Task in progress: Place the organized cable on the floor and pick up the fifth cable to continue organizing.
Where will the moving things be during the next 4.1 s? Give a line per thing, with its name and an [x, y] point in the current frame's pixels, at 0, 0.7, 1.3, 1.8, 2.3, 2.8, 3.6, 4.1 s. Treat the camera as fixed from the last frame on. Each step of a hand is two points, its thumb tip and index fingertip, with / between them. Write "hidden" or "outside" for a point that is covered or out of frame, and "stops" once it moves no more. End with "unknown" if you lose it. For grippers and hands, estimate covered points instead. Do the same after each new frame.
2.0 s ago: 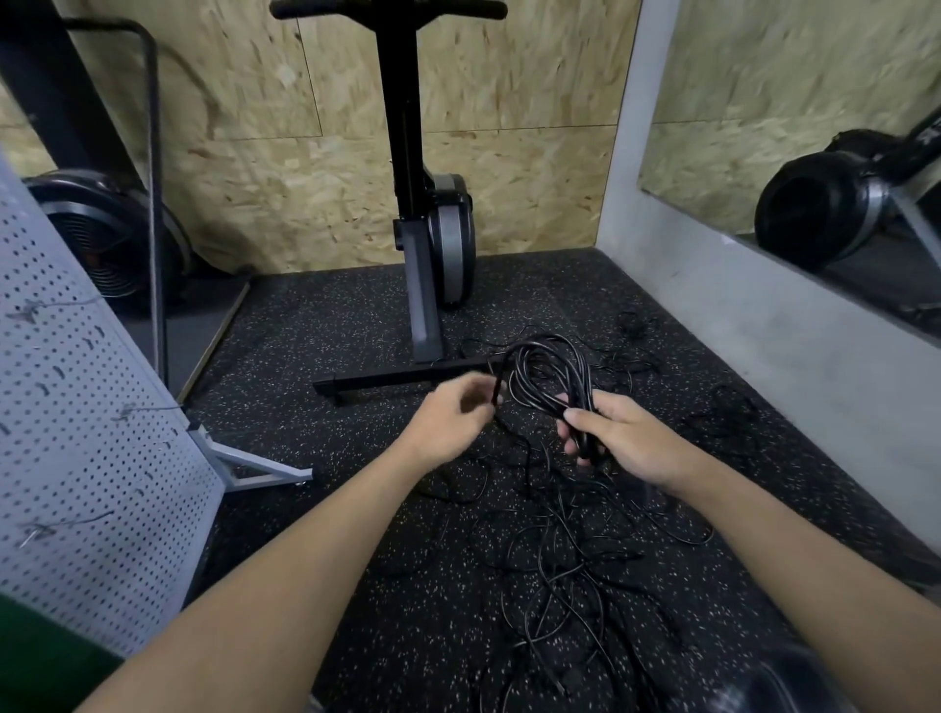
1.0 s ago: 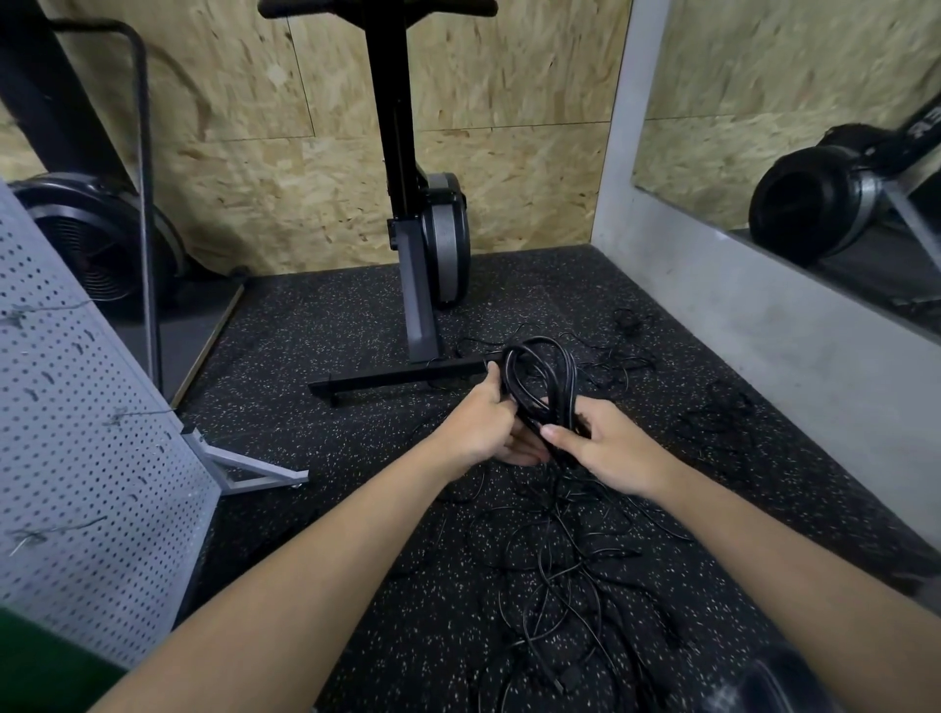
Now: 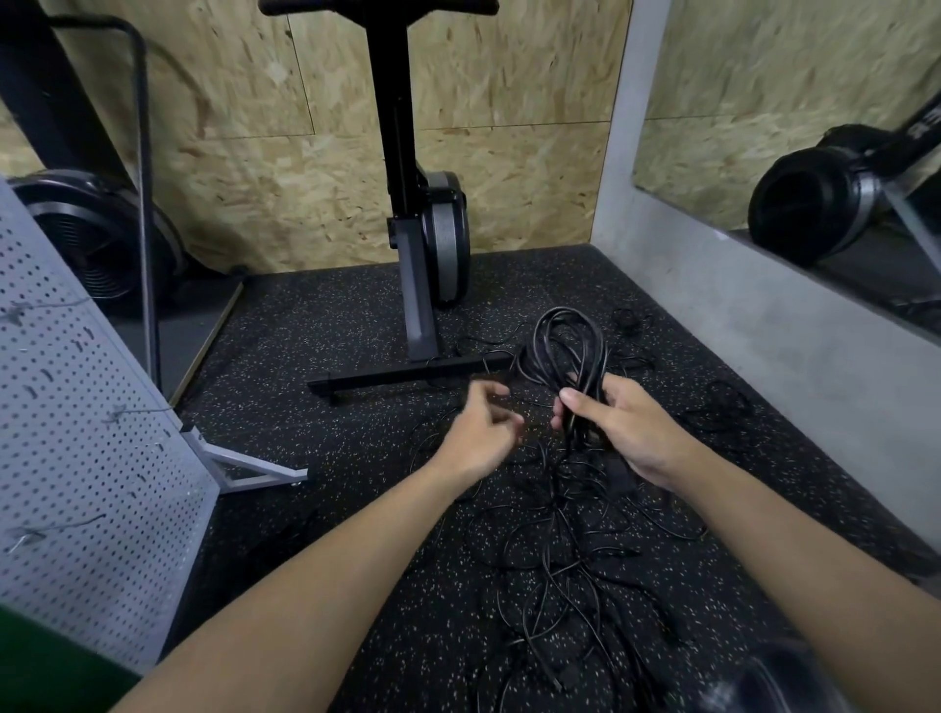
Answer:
long black power cable: [568, 368] [616, 369] [565, 405] [559, 422] [547, 420] [564, 399] [569, 363] [559, 379]
left hand: [511, 424]/[512, 394] [527, 434]/[527, 445] [544, 381]/[543, 377] [552, 389]/[551, 369] [531, 388]/[538, 385] [513, 435]/[510, 422] [528, 375]/[538, 392] [532, 382]/[524, 390]
right hand: [562, 394]/[556, 410] [605, 388]/[613, 402] [535, 424]/[557, 431] [552, 439]/[556, 454] [546, 436]/[549, 446] [575, 411]/[567, 414] [564, 390]/[553, 372] [550, 413]/[538, 402]

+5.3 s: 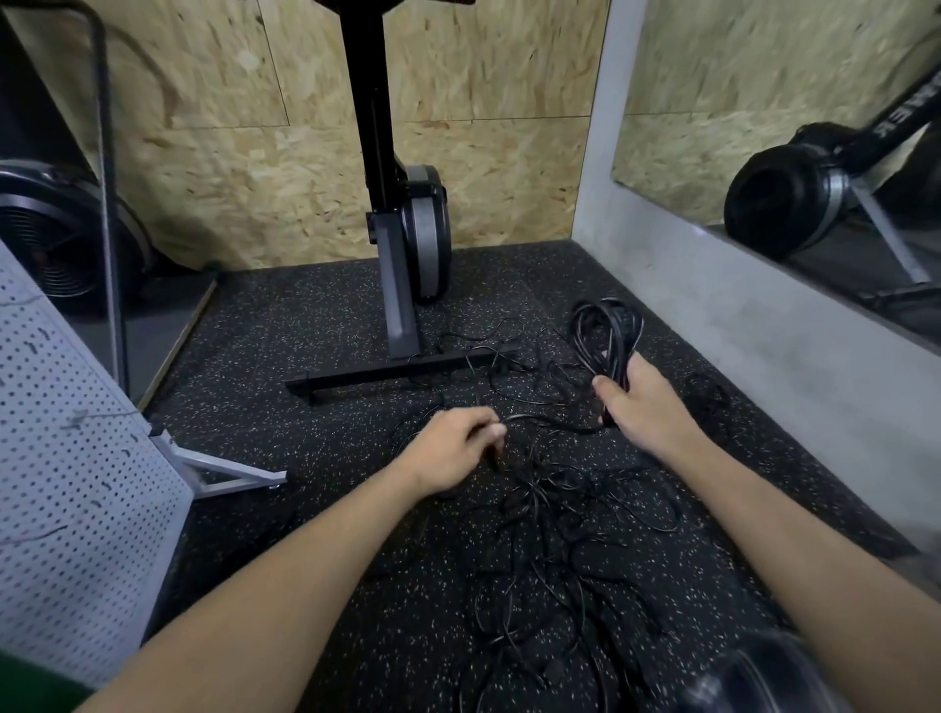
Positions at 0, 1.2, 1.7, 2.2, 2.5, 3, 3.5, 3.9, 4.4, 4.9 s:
long black power cable: [606, 350] [541, 392] [568, 365] [561, 352] [536, 372] [536, 372] [559, 347] [576, 371] [542, 414] [540, 395]
left hand: [501, 425]/[498, 447] [501, 364]/[479, 377] [477, 419]/[481, 438] [502, 361]/[513, 351] [496, 364]/[517, 398] [494, 368]/[500, 405] [508, 477]/[516, 486] [502, 395]/[510, 403] [530, 385]/[524, 382] [484, 406]/[486, 390]
right hand: [594, 377]/[593, 371] [542, 400]/[543, 419] [566, 376]/[555, 389] [553, 371]/[541, 366] [529, 399]/[518, 383] [524, 410]/[515, 393] [544, 376]/[541, 358] [575, 399]/[568, 382] [510, 434]/[517, 411] [546, 410]/[534, 395]

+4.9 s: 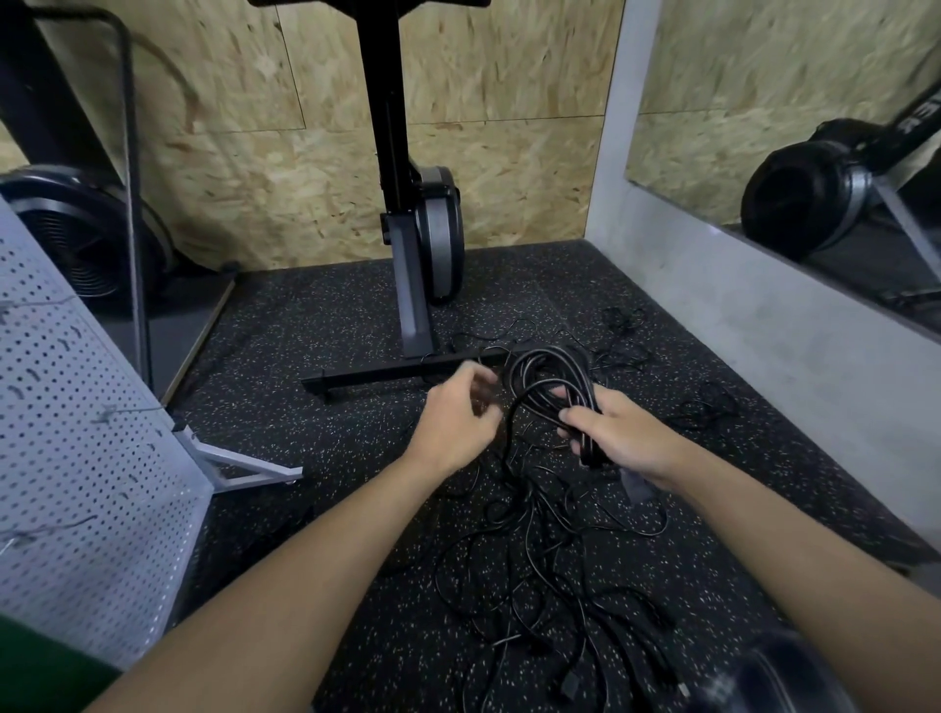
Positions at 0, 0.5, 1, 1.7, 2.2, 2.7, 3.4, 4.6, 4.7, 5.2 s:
long black power cable: [553, 394] [567, 372] [557, 371] [567, 366] [601, 352] [581, 392] [544, 430] [557, 380] [567, 370] [590, 349]
left hand: [497, 404]/[499, 389] [502, 365]/[513, 379] [524, 371]/[525, 400] [523, 389]/[536, 411] [524, 499]/[527, 510] [545, 426]/[532, 417] [525, 402]/[508, 392] [534, 407]/[531, 414] [538, 429]/[535, 422] [508, 470]/[505, 475]
right hand: [559, 409]/[547, 393] [565, 387]/[561, 361] [541, 403]/[547, 361] [548, 399]/[551, 365] [574, 382]/[584, 345] [563, 389]/[569, 394] [546, 453]/[539, 453] [534, 415]/[542, 377] [542, 405]/[553, 372] [555, 383]/[560, 364]

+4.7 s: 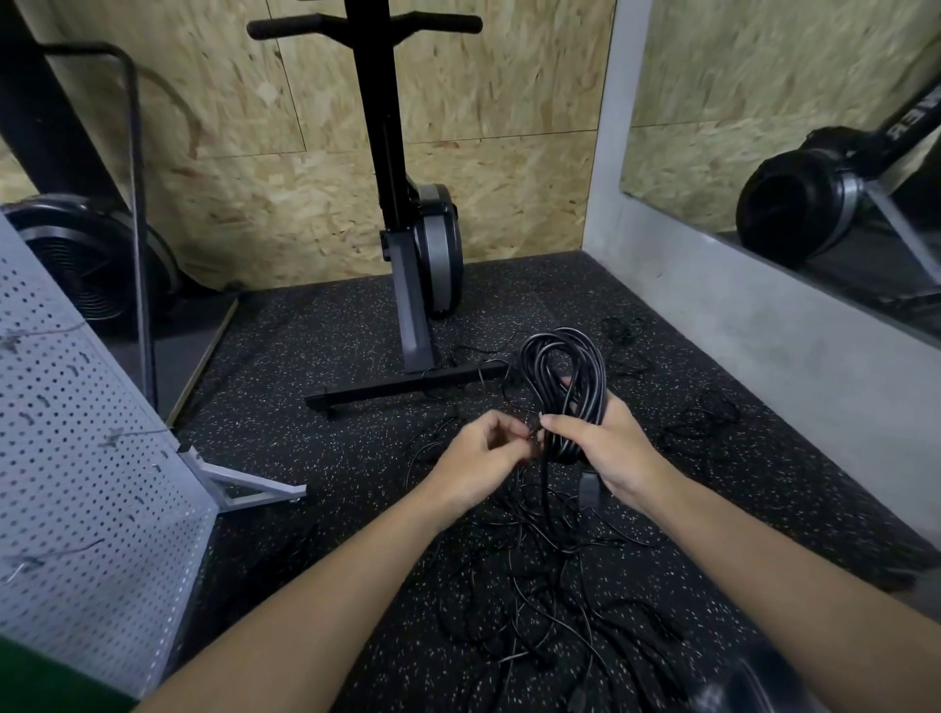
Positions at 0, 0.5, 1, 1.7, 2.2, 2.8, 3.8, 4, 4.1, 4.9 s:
long black power cable: [563, 385] [585, 364] [577, 386] [521, 464] [516, 470] [527, 435] [527, 405] [529, 406] [531, 398] [564, 394]
left hand: [535, 444]/[533, 437] [508, 484]/[505, 490] [514, 446]/[513, 443] [529, 449]/[514, 418] [514, 438]/[521, 415] [462, 429]/[474, 433] [489, 406]/[497, 415] [495, 411]/[496, 423] [498, 403]/[496, 419] [523, 447]/[516, 437]
right hand: [539, 420]/[549, 386] [552, 398]/[557, 379] [563, 413]/[569, 386] [521, 497]/[520, 486] [530, 482]/[525, 425] [545, 443]/[537, 411] [509, 461]/[534, 381] [535, 448]/[536, 381] [534, 441]/[540, 376] [562, 434]/[577, 338]

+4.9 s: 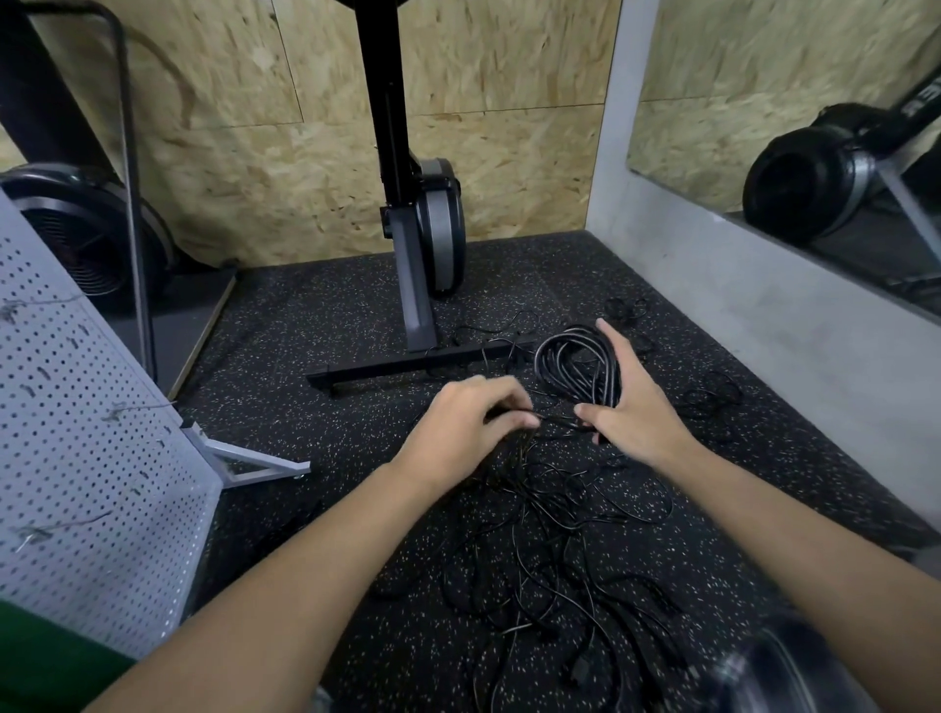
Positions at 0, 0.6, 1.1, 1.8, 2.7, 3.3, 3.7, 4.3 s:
long black power cable: [578, 369] [531, 422] [520, 442] [542, 431] [536, 446] [525, 442] [527, 438] [529, 434]
left hand: [536, 422]/[528, 412] [525, 406]/[511, 396] [510, 406]/[506, 396] [542, 495]/[539, 364] [511, 472]/[515, 421] [483, 443]/[492, 419] [498, 440]/[504, 401] [508, 432]/[520, 393]
right hand: [574, 409]/[592, 312] [523, 437]/[511, 364] [529, 442]/[521, 394] [547, 432]/[542, 379] [538, 484]/[522, 406] [524, 496]/[518, 394] [533, 475]/[549, 437] [535, 486]/[529, 441]

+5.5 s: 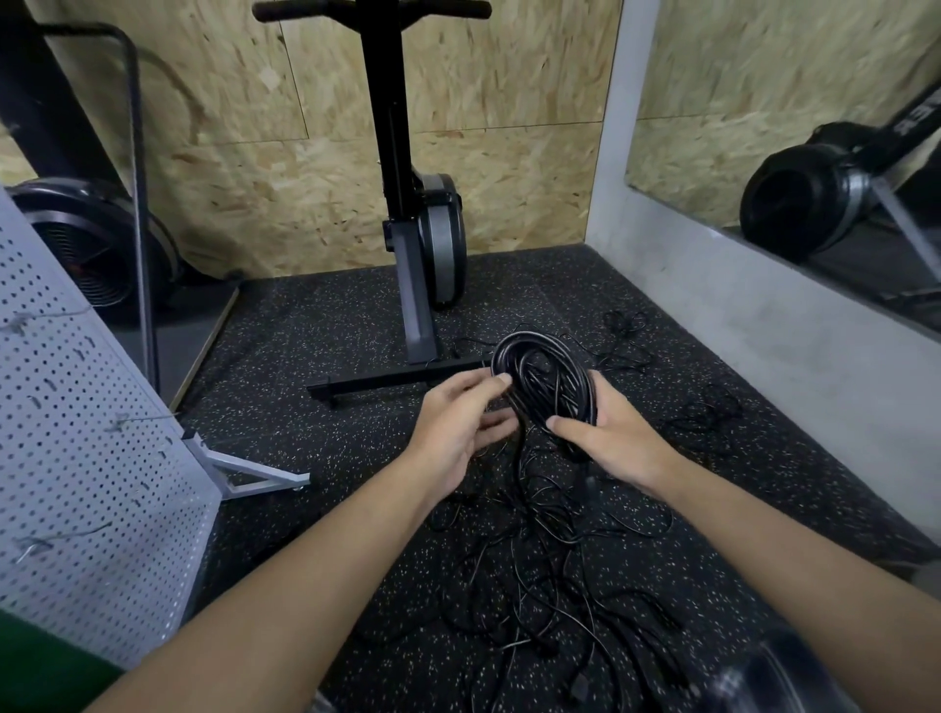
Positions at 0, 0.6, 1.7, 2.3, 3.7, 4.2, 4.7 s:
long black power cable: [544, 385] [530, 400] [560, 375] [574, 410] [550, 477] [536, 473] [533, 472]
left hand: [506, 382]/[504, 377] [504, 388]/[496, 384] [542, 503]/[556, 502] [539, 418]/[543, 414] [530, 517]/[554, 403] [528, 495]/[518, 437] [520, 492]/[509, 439]
right hand: [546, 422]/[550, 380] [517, 434]/[520, 390] [540, 417]/[556, 384] [580, 441]/[574, 415] [543, 481]/[525, 466] [538, 541]/[533, 443] [539, 525]/[536, 466]

